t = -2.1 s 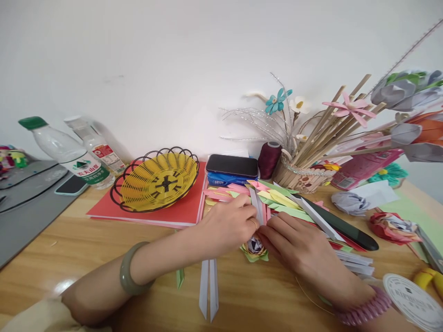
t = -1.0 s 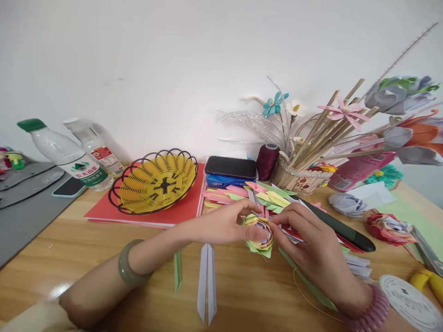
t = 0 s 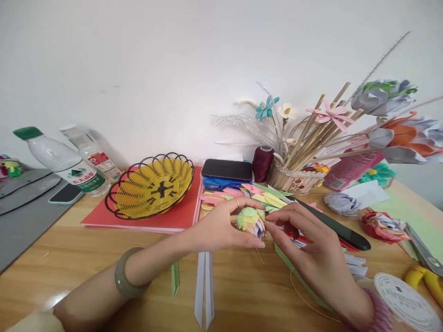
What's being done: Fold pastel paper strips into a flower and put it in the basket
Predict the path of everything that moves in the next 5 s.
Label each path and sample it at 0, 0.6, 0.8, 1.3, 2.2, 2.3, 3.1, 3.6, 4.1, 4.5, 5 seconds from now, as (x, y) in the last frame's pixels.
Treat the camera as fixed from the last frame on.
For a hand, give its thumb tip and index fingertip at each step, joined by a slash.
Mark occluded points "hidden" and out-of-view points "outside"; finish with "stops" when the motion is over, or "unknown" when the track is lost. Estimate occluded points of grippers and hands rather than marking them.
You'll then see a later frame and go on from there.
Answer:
left hand: (267, 248)/(264, 209) (260, 222)/(256, 198) (260, 220)/(257, 201) (261, 225)/(259, 203) (260, 223)/(256, 205) (259, 222)/(259, 206) (258, 216)/(254, 200) (265, 239)/(263, 201) (271, 243)/(265, 208) (272, 241)/(262, 206) (275, 240)/(263, 208)

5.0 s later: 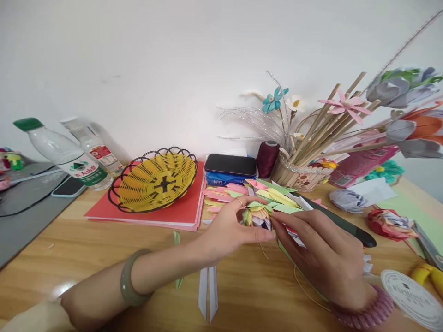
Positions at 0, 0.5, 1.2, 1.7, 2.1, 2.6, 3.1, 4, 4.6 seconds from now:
left hand: (283, 235)/(269, 203) (283, 238)/(268, 203) (279, 236)/(266, 201) (277, 235)/(265, 200) (275, 237)/(270, 202) (274, 237)/(269, 200) (274, 236)/(274, 203) (281, 242)/(269, 205) (275, 229)/(266, 201)
right hand: (276, 225)/(270, 216) (275, 221)/(273, 219) (276, 223)/(276, 218) (275, 217)/(273, 221) (271, 216)/(272, 224) (279, 224)/(276, 220) (278, 224)/(275, 217) (278, 222)/(273, 222) (279, 215)/(276, 220)

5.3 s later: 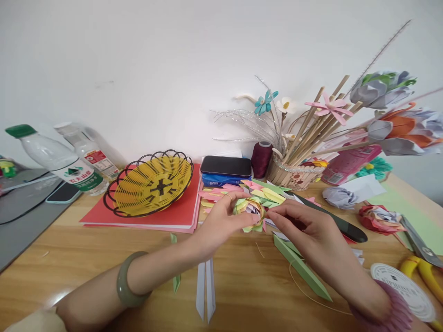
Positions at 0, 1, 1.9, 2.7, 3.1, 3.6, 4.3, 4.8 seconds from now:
left hand: (262, 216)/(254, 198) (267, 225)/(256, 200) (261, 207)/(252, 193) (265, 224)/(261, 195) (269, 231)/(261, 193) (270, 236)/(264, 197) (273, 243)/(266, 200) (276, 245)/(265, 202)
right hand: (269, 212)/(269, 227) (265, 215)/(263, 223) (273, 209)/(271, 217) (276, 219)/(276, 214) (275, 223)/(268, 212) (275, 221)/(267, 211) (273, 221)/(267, 211) (277, 215)/(271, 212)

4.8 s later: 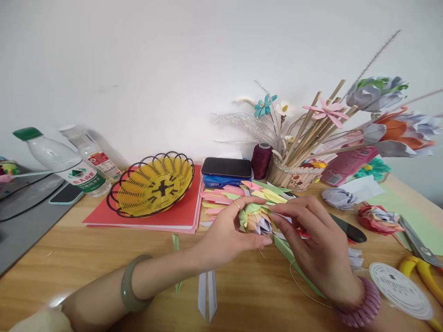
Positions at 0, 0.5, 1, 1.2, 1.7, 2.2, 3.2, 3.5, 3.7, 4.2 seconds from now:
right hand: (277, 215)/(271, 212) (275, 219)/(270, 214) (278, 217)/(279, 216) (280, 221)/(276, 214) (276, 221)/(270, 221) (275, 221)/(269, 218) (274, 217)/(273, 215) (273, 222)/(267, 216) (271, 218)/(266, 213) (273, 220)/(269, 218)

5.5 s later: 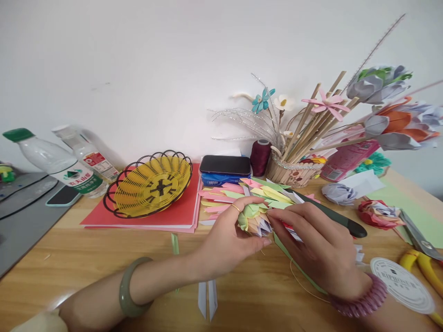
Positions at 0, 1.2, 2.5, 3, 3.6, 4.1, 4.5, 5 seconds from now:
pastel paper flower: (254, 219) (253, 218) (263, 225) (255, 213) stops
left hand: (274, 241)/(266, 202) (273, 238)/(264, 200) (277, 244)/(269, 209) (267, 227)/(255, 192) (268, 229)/(258, 195) (272, 233)/(258, 200) stops
right hand: (275, 221)/(268, 214) (273, 220)/(270, 215) (285, 202)/(290, 214) (276, 221)/(277, 218) (275, 221)/(271, 216) (274, 221)/(269, 215) (271, 221)/(269, 221) (275, 224)/(272, 222)

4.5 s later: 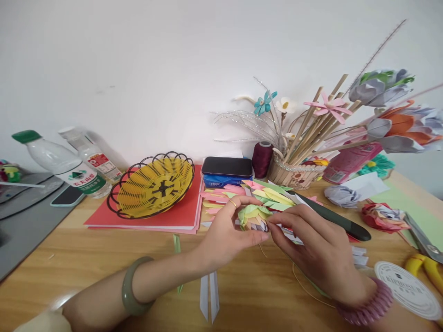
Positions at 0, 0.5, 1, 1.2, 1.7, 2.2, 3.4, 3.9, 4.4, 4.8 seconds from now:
left hand: (272, 236)/(260, 204) (273, 234)/(259, 202) (273, 235)/(260, 203) (270, 232)/(260, 203) (273, 235)/(261, 204) (271, 234)/(259, 203) (274, 236)/(262, 207) (268, 226)/(256, 201) (268, 226)/(263, 209) (266, 218)/(263, 203)
right hand: (273, 223)/(271, 223) (277, 226)/(275, 224) (275, 224)/(271, 221) (273, 221)/(268, 226) (275, 218)/(272, 220) (273, 226)/(270, 217) (273, 211)/(272, 223) (268, 217)/(260, 215) (265, 219)/(270, 226) (273, 210)/(287, 224)

